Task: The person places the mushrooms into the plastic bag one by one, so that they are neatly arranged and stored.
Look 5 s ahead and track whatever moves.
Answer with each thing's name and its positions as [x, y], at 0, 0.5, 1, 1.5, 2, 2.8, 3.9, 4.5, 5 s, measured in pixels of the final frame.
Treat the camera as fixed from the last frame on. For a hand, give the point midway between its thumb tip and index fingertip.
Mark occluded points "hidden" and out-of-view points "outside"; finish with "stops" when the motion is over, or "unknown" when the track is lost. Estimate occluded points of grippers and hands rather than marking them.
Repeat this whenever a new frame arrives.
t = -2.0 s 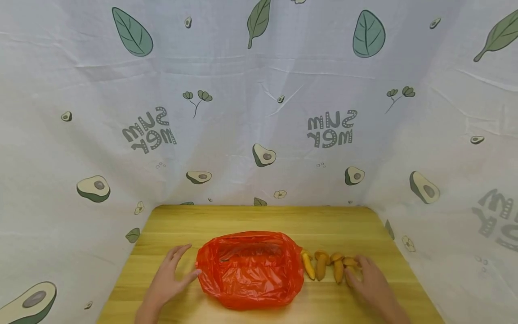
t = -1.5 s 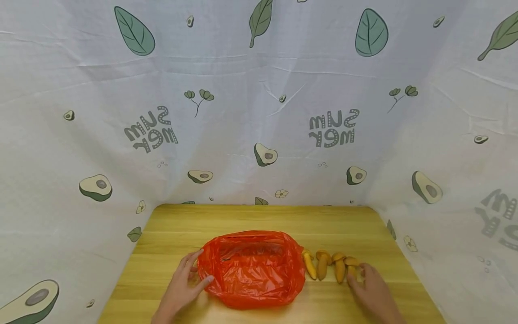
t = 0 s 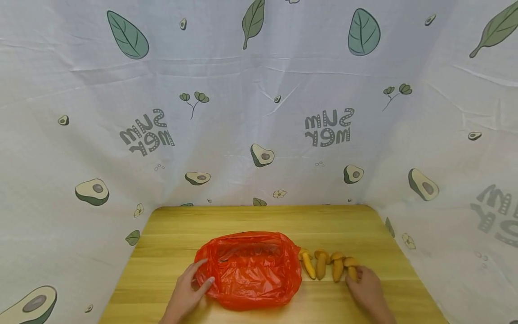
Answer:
yellow mushroom: [352, 270] [357, 268] [351, 259] [340, 253] [320, 248] [296, 243] [262, 253] [249, 260] [243, 264]
right hand: [363, 275] [368, 274] [361, 266] [348, 259] [330, 255] [304, 251] [269, 260] [257, 268] [250, 271]

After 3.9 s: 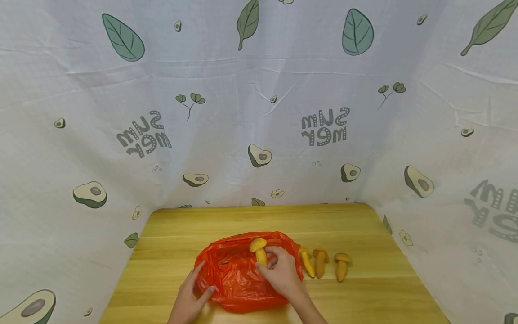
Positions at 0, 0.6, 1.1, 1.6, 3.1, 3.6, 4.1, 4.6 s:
yellow mushroom: [261, 253] [249, 260] [242, 263] [232, 266] [227, 274] stops
right hand: [268, 259] [257, 267] [250, 271] [239, 275] [235, 279] [239, 273] [249, 266] [263, 257]

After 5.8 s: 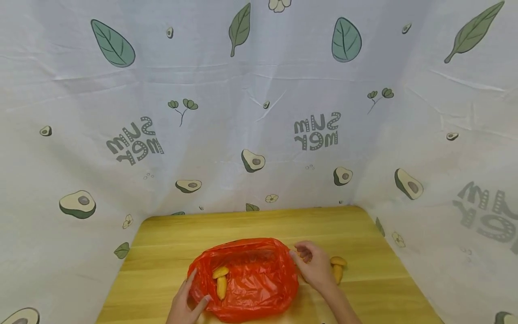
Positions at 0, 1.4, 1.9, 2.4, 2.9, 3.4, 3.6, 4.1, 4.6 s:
right hand: [302, 252] [332, 262] [333, 268] [329, 271] [345, 277] [351, 275] stops

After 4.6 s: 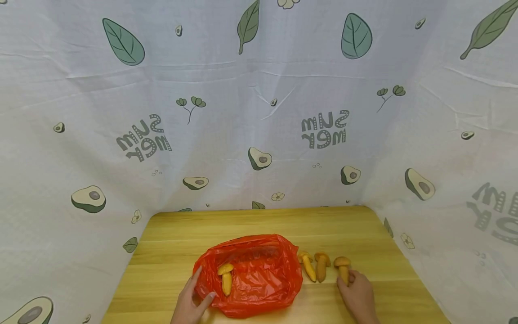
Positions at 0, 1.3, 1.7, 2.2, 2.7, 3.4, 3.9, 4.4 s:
yellow mushroom: [343, 270] [341, 263] [339, 258] [335, 255] [328, 252] [312, 248] [296, 250] [281, 251]
right hand: [355, 278] [353, 270] [352, 266] [348, 264] [339, 260] [322, 257] [305, 258] [291, 258]

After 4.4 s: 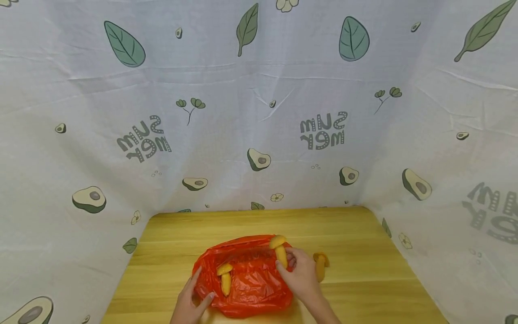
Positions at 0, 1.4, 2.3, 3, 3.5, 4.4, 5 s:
yellow mushroom: [280, 251] [249, 263] [243, 269] [238, 274] stops
right hand: [290, 258] [258, 270] [250, 279] [247, 285] [258, 277] [295, 251] [318, 249]

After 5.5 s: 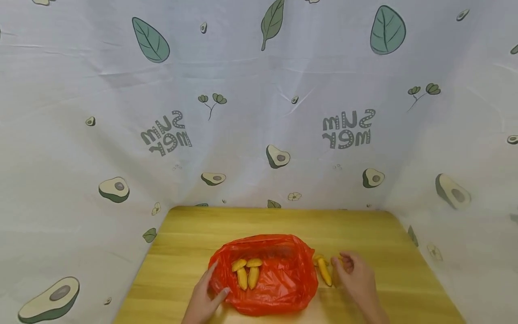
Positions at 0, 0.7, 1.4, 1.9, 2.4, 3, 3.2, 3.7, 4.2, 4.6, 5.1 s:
darker yellow-brown mushroom: [340, 270] [340, 270] [339, 270] [339, 269] [340, 270] [343, 266] [341, 262] [334, 253] [326, 249] [316, 247] [306, 247]
right hand: [347, 259] [348, 266] [351, 272] [349, 276] [350, 278] [353, 273] [351, 269] [344, 263] [333, 259] [324, 255] [314, 258]

